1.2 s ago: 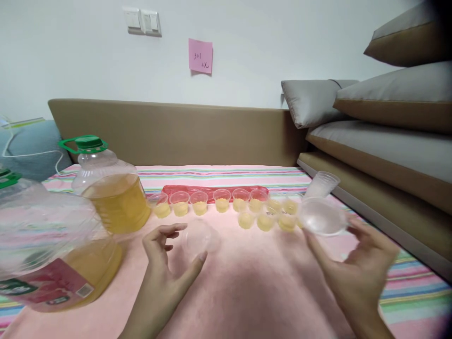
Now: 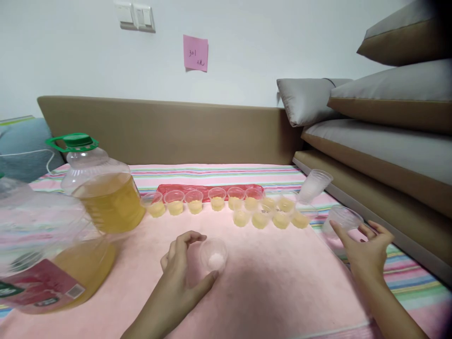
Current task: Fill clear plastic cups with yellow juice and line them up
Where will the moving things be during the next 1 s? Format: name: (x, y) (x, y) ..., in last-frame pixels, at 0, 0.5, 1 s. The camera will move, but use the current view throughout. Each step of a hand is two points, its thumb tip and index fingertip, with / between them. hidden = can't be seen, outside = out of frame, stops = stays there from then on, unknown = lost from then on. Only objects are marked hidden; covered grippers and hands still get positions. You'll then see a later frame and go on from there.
left hand: (213, 266)/(199, 240) (215, 266)/(202, 240) (222, 266)/(208, 239)
right hand: (325, 225)/(368, 226) (391, 230)/(399, 228) (332, 223)/(318, 228)

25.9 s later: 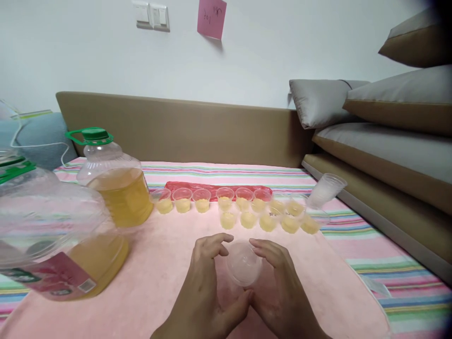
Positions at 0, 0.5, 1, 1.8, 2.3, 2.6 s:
stack of clear plastic cups: (244, 264) (242, 264) (271, 241) (358, 228) (353, 230) (345, 231)
clear plastic cup: hidden hidden (216, 231) (220, 248) (222, 254) (222, 254)
left hand: (237, 289)/(230, 253) (232, 285)/(232, 256) (198, 247)/(175, 240) (218, 259)/(204, 232) (220, 261)/(211, 232) (222, 266)/(216, 234)
right hand: (254, 278)/(255, 253) (260, 279)/(252, 253) (276, 254)/(286, 231) (347, 226)/(390, 227) (343, 224)/(382, 225) (324, 229)/(343, 217)

